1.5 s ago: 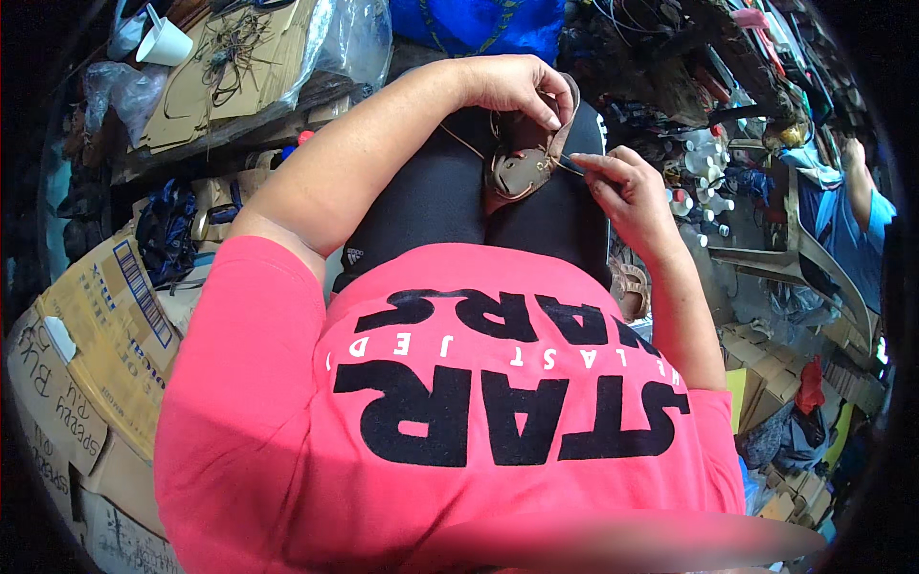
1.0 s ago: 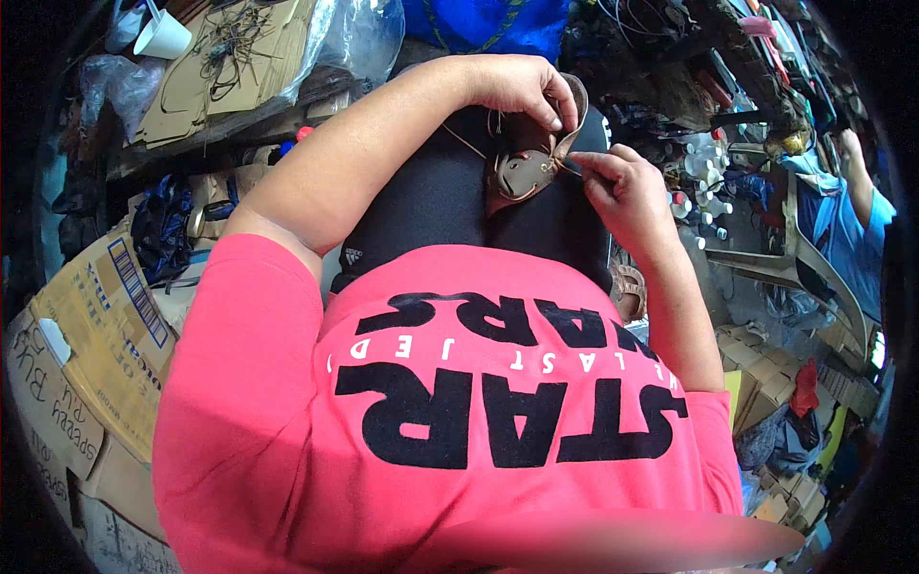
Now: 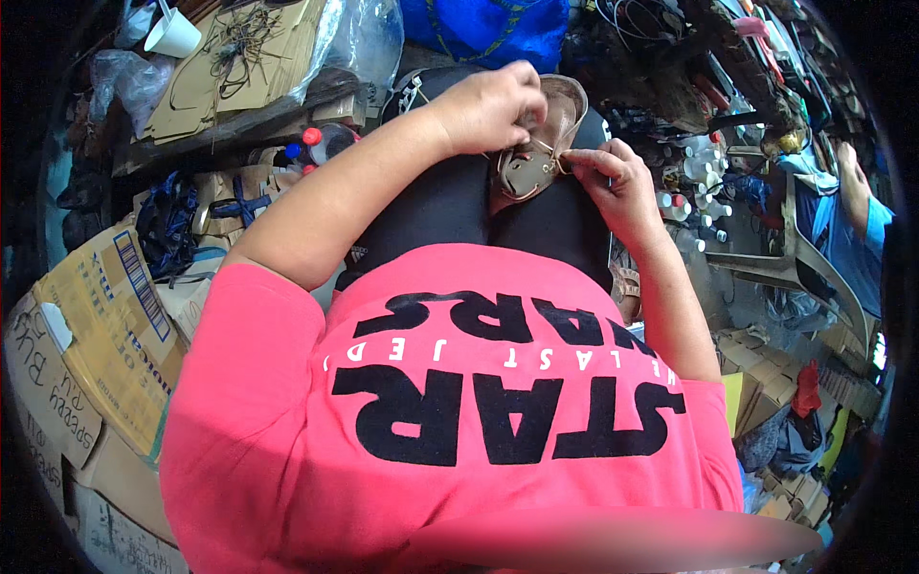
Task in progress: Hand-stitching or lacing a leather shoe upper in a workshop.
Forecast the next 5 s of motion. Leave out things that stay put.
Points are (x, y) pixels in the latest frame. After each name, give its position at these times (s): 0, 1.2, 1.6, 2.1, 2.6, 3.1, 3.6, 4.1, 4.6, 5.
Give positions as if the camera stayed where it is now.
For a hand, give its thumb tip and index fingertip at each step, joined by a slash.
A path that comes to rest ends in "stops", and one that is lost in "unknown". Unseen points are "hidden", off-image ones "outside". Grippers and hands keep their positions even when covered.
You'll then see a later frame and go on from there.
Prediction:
tan stitching thread: (553, 155) (515, 122) (549, 152) (549, 155) (550, 155) (551, 153) (552, 153) (549, 156) (560, 156) (568, 155)
right hand: (579, 169)/(570, 155) (583, 184)/(563, 158) (595, 177)/(571, 160) (599, 173)/(570, 155) (590, 168)/(566, 151) (587, 170)/(565, 150) (575, 175)/(570, 150) (556, 158)/(558, 150) (581, 170)/(586, 164) (632, 134)/(637, 132)

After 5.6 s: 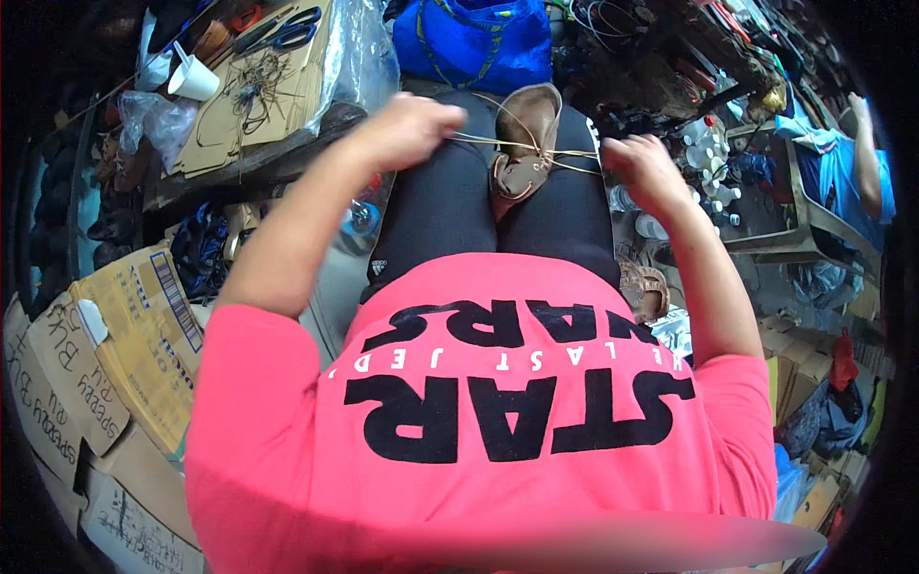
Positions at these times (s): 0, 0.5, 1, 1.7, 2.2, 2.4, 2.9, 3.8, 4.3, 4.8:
tan stitching thread: (543, 151) (560, 169) (543, 161) (541, 151) (570, 161) (567, 161) (543, 156) stops
left hand: (442, 130)/(443, 126) (543, 163)/(527, 177) (99, 125)/(93, 123) (306, 119)/(310, 125) (545, 143)/(547, 111) (539, 148)/(536, 130) (534, 152)/(548, 147) (494, 141)/(501, 126) (456, 102)/(455, 97) (392, 51)/(415, 51)
right hand: (618, 169)/(614, 162) (574, 134)/(569, 145) (781, 295)/(784, 285) (656, 187)/(659, 183) (580, 147)/(575, 140) (575, 150)/(570, 143) (565, 165)/(559, 155) (568, 162)/(571, 150) (663, 121)/(640, 121) (646, 130)/(644, 154)

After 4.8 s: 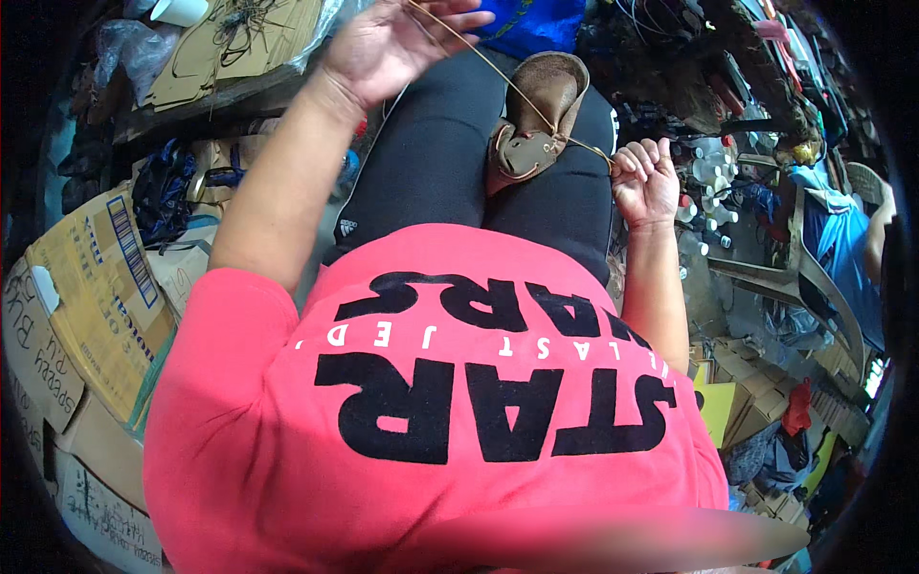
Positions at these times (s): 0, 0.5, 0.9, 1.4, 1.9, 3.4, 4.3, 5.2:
tan stitching thread: (556, 135) (557, 135) (449, 82) (589, 150) (569, 145) (560, 133) stops
left hand: outside (325, 55)/(335, 37) (575, 123)/(577, 71) (573, 118)/(573, 77) (558, 111)/(570, 107) (559, 101)/(571, 91) (519, 114)/(535, 110) (523, 120)/(538, 120)
right hand: (668, 137)/(660, 162) (655, 215)/(653, 206) (574, 143)/(589, 143) (616, 187)/(628, 198) (601, 162)/(589, 139) (577, 142)/(575, 127) (596, 148)/(577, 130) (599, 151)/(573, 130)

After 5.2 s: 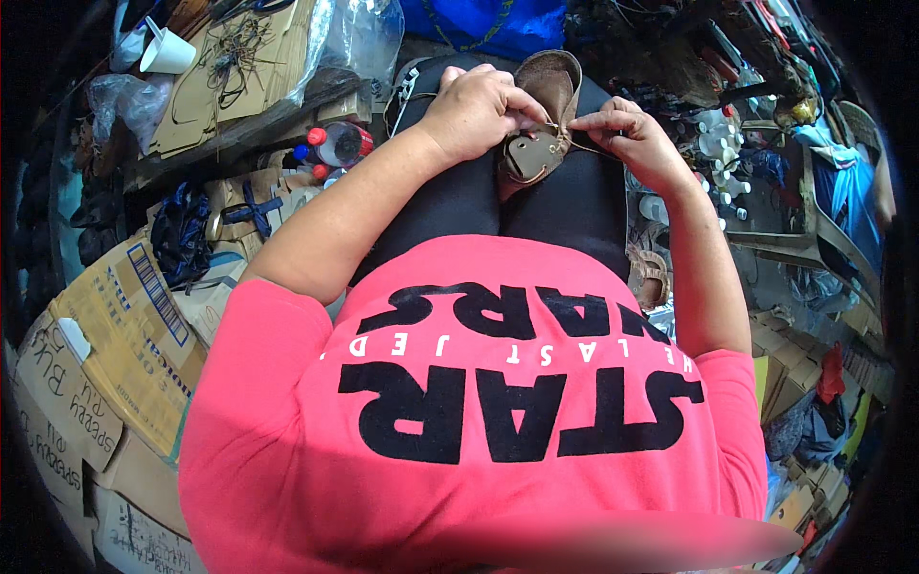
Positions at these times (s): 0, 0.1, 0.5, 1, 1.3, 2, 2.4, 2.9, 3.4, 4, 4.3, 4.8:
tan stitching thread: (560, 133) (559, 134) (559, 133) (557, 133) (557, 133) (557, 133) (556, 137) (562, 129) (566, 127) (552, 122) (596, 154) (560, 126)
left hand: (524, 123)/(538, 120) (525, 120)/(538, 117) (522, 116)/(540, 115) (521, 120)/(533, 113) (514, 127)/(527, 121) (518, 120)/(535, 119) (546, 130)/(539, 121) (528, 124)/(524, 118) (537, 121)/(531, 114) (386, 93)/(388, 90) (564, 169)/(549, 174) (97, 78)/(87, 83)
right hand: (603, 142)/(574, 125) (600, 140)/(572, 124) (596, 140)/(570, 123) (582, 138)/(570, 117) (587, 143)/(574, 122) (585, 142)/(570, 120) (569, 131)/(569, 128) (592, 141)/(599, 136) (625, 95)/(632, 90) (664, 132)/(663, 131) (611, 86)/(595, 104) (780, 259)/(783, 249)

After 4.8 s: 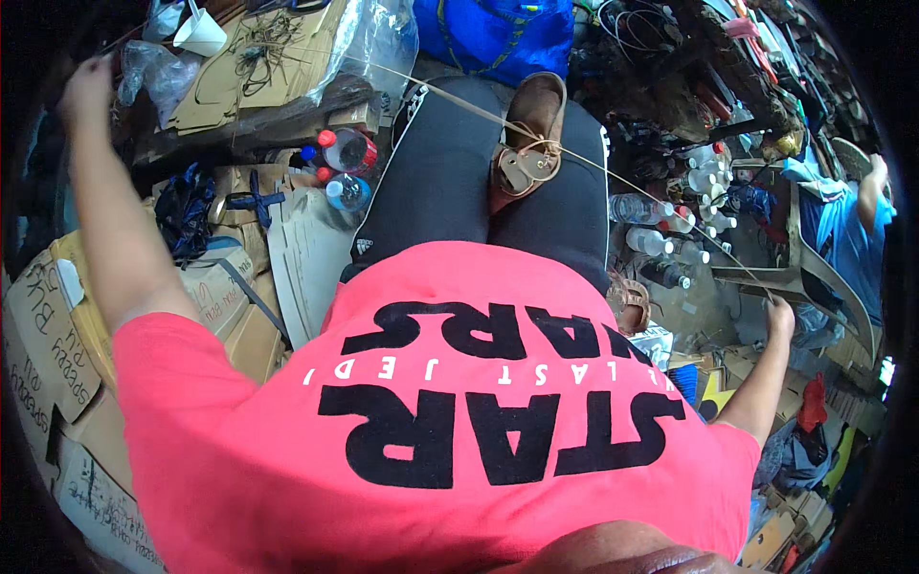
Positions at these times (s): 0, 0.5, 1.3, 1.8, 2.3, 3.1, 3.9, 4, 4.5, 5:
tan stitching thread: (551, 145) (548, 147) (573, 157) (554, 150) (547, 153) (544, 147) (546, 142) (547, 144) (553, 146) (457, 109)
left hand: (135, 40)/(123, 44) (463, 116)/(455, 115) (550, 136)/(555, 106) (551, 145)/(547, 136) (539, 151)/(554, 147) (453, 134)/(454, 121) (429, 27)/(433, 63) (431, 33)/(428, 72) (415, 44)/(410, 75) (526, 199)/(527, 149)
right hand: (761, 290)/(765, 280) (584, 157)/(593, 172) (584, 144)/(580, 134) (574, 156)/(568, 147) (578, 170)/(565, 162) (579, 173)/(591, 166) (657, 103)/(632, 105) (661, 115)/(647, 132) (672, 160)/(661, 184) (577, 125)/(576, 97)

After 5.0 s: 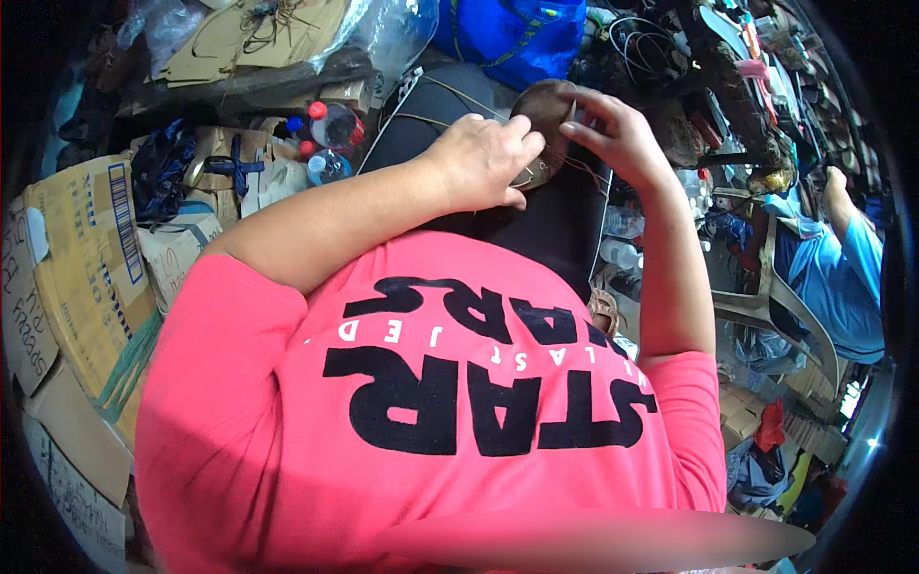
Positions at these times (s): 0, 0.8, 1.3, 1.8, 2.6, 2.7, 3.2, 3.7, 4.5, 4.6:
brown leather shoe upper: (543, 138) (547, 157) (538, 162) (533, 159) (534, 159) stops
tan stitching thread: (462, 98) (462, 98) (462, 98) (569, 181) (554, 171) (554, 171) (552, 167) stops
metal stitching needle: hidden hidden hidden (577, 179) (559, 169) (560, 169) (545, 161) (528, 154) hidden hidden
left hand: (517, 198)/(526, 148) (515, 208)/(516, 180) (570, 155)/(582, 126) (564, 149)/(572, 127) (554, 153)/(567, 152) (553, 154)/(568, 152) (542, 141)/(569, 137) (503, 142)/(518, 139) (516, 146)/(530, 144) (517, 148)/(530, 145)
right hand: (577, 133)/(581, 105) (568, 148)/(571, 143) (558, 185)/(571, 187) (593, 207)/(589, 195) (579, 185)/(570, 169) (580, 186)/(570, 170) (565, 179)/(565, 166) (561, 197)/(558, 172) (588, 190)/(566, 168) (588, 190)/(566, 168)

